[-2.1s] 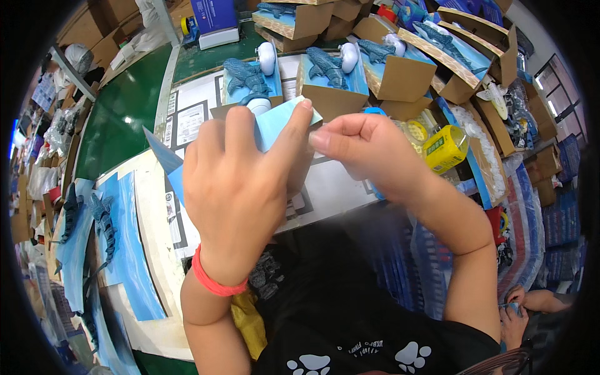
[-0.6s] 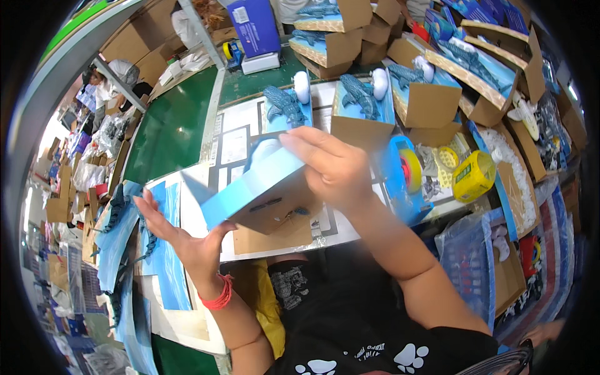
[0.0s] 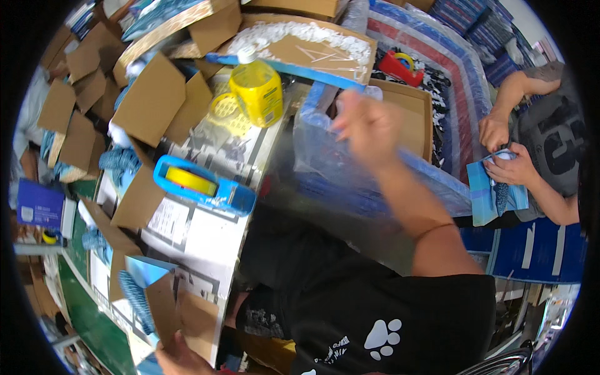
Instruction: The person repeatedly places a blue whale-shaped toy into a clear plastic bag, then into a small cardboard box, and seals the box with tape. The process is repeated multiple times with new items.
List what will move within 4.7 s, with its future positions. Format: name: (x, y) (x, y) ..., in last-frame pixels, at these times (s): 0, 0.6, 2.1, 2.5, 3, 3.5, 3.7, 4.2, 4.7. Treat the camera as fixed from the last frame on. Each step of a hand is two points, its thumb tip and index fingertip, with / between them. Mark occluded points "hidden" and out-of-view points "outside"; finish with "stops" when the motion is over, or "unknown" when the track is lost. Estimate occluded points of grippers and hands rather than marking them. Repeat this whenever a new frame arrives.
blue cardboard insert with whale shark toy: (155, 305) (159, 297) (173, 306) stops
white toy remote control: hidden (343, 131) (245, 307) (228, 309) (215, 344) (181, 347) (167, 324) (165, 279) (170, 277)
small white plastic fastener: hidden hidden hidden hidden (213, 348) (212, 345) (216, 317) hidden hidden
left hand: (180, 331)/(167, 344) (190, 328)/(168, 334) (245, 314)/(226, 304) (238, 313)/(235, 300) (225, 343)/(220, 338) (209, 352)/(204, 354) (199, 336)/(173, 325) (172, 285)/(161, 269) (172, 285)/(168, 271)
right hand: (338, 98)/(336, 122) (343, 145)/(350, 138) (284, 40)/(286, 43) (309, 6)/outside (233, 346)/(213, 353) (224, 348)/(201, 344) (216, 320)/(214, 312) (197, 279)/(205, 278) (197, 284)/(200, 274)

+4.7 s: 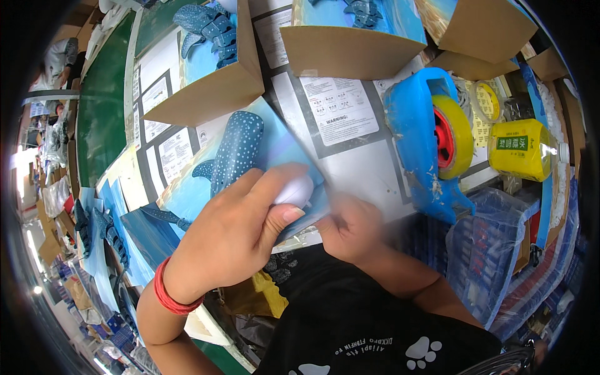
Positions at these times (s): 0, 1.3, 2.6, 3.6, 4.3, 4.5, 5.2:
blue cardboard insert with whale shark toy: (230, 183) (241, 195) (246, 198) (250, 200) (250, 199) (248, 193) (237, 196)
white toy remote control: (293, 190) (314, 203) (321, 205) (330, 203) (327, 191) (326, 189) (319, 185)
left hand: (291, 209)/(293, 174) (301, 231)/(319, 176) (304, 233)/(326, 179) (315, 230)/(332, 177) (315, 221)/(328, 163) (311, 218)/(327, 162) (316, 209)/(328, 150)
right hand: (303, 215)/(322, 211) (321, 214)/(333, 206) (333, 214)/(338, 207) (345, 205)/(358, 196) (342, 200)/(342, 196) (344, 183)/(342, 191) unknown

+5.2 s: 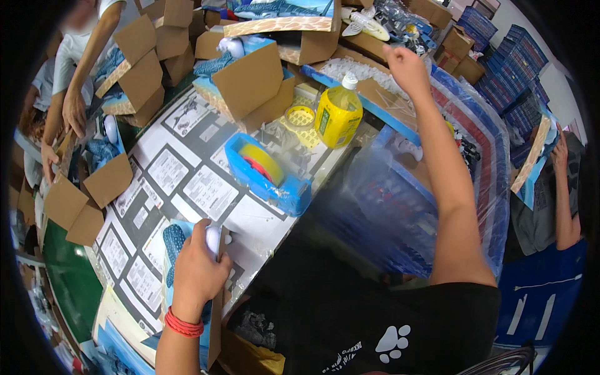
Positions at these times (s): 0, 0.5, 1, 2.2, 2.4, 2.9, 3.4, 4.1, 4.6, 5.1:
blue cardboard insert with whale shark toy: (187, 286) (185, 291) (176, 299) (181, 305) (186, 303) (196, 305) stops
white toy remote control: (214, 242) (204, 255) (199, 263) (196, 269) (203, 261) (209, 255) (212, 250) stops
left hand: (222, 256)/(206, 221) (230, 274)/(189, 239) (227, 305)/(211, 287) (217, 309)/(217, 307) (200, 272)/(189, 253) (214, 272)/(203, 244) (224, 271)/(204, 246) stops
right hand: (381, 51)/(388, 61) (350, 78)/(358, 76) (376, 74)/(372, 69) (256, 300)/(255, 296) (239, 280)/(246, 280) (236, 274)/(243, 279) (231, 271)/(239, 274) (235, 268)/(237, 268) (233, 266)/(235, 273) (231, 263)/(234, 280)

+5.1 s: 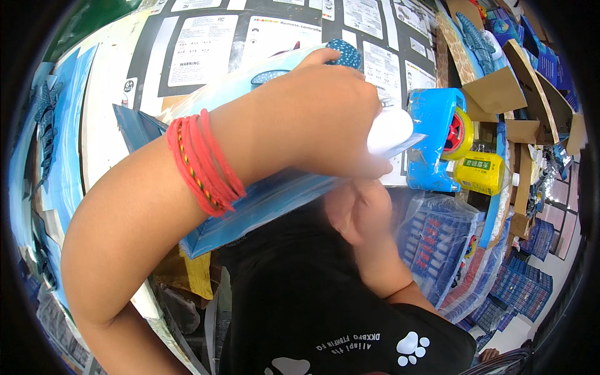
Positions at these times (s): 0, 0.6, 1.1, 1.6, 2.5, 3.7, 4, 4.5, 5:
blue cardboard insert with whale shark toy: (267, 142) (267, 142) (270, 143) (272, 140) (275, 142) (325, 119) (378, 111) (464, 14) outside
white toy remote control: (386, 131) (386, 131) (390, 133) (391, 133) (393, 134) (460, 167) (495, 143) (521, 38) outside
left hand: (377, 159)/(365, 110) (371, 159)/(365, 112) (378, 164)/(365, 113) (372, 161)/(361, 117) (375, 163)/(364, 111) (237, 256)/(287, 141) (210, 215)/(225, 204) (338, 82)/(343, 79) (382, 28)/(403, 16)
right hand: (366, 159)/(331, 168) (364, 168)/(357, 166) (359, 170)/(347, 161) (360, 168)/(344, 166) (355, 174)/(343, 170) (349, 172)/(335, 140) (361, 134)/(354, 100) (409, 88)/(401, 72) (366, 156)/(361, 142)

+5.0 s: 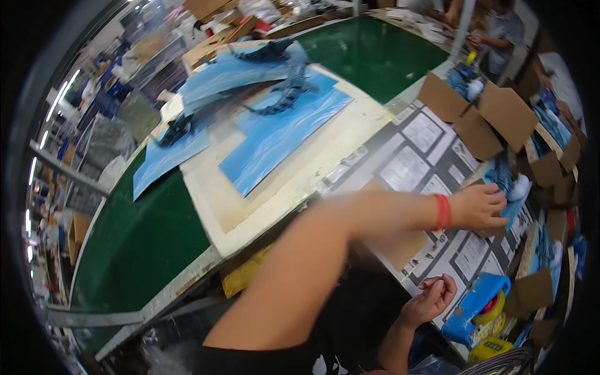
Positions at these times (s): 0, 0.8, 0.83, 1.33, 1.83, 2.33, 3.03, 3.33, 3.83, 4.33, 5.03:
blue cardboard insert with whale shark toy: (497, 192) (509, 199) stops
blue cardboard insert with whale shark toy: (244, 67) (246, 48) (252, 42) (242, 26) (432, 118) (497, 187) (525, 221) (520, 213) (517, 212) (504, 197) (510, 192)
left hand: (485, 217)/(498, 214) (208, 52)/(215, 46) (208, 42)/(215, 36) outside (525, 126)/(531, 121) (480, 168)/(481, 124) (489, 227)/(495, 191) (488, 195)/(489, 134) (514, 196)/(506, 176) (496, 221)/(494, 174) (500, 204)/(492, 187)
right hand: (437, 283)/(440, 274) (363, 225)/(370, 234) (358, 226)/(367, 236) (356, 186)/(359, 196) (496, 175)/(496, 163) (553, 249)/(550, 220) (558, 261)/(567, 222) (566, 245)/(571, 191) (559, 240)/(561, 177) (514, 242)/(530, 189) (493, 223)/(514, 203)

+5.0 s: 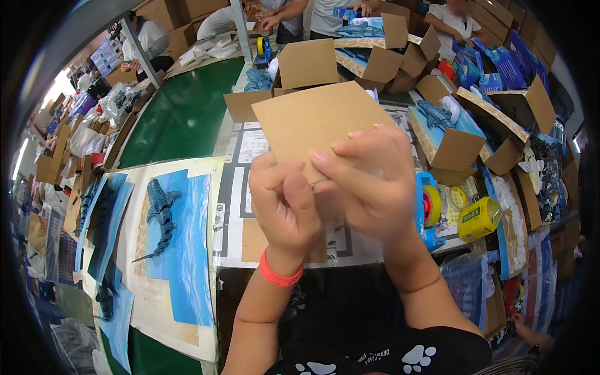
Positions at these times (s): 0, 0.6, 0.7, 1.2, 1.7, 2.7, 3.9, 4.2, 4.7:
blue cardboard insert with whale shark toy: (323, 145) (350, 169) (343, 177) (339, 186) (331, 181) (373, 197) (312, 159) (326, 160) (362, 175)
left hand: (300, 180)/(292, 168) (300, 234)/(294, 200) (292, 248)/(284, 212) (279, 264)/(274, 229) (266, 244)/(255, 211) (362, 260)/(365, 243) (343, 221)/(326, 198) (339, 227)/(281, 181) (362, 195)/(375, 161)
right hand: (326, 186)/(323, 158) (346, 224)/(350, 196) (401, 220)/(410, 197) (430, 239)/(427, 234) (436, 250)/(430, 251) (385, 261)/(364, 261) (339, 212)/(344, 195) (359, 173)/(353, 165) (453, 226)/(458, 217)

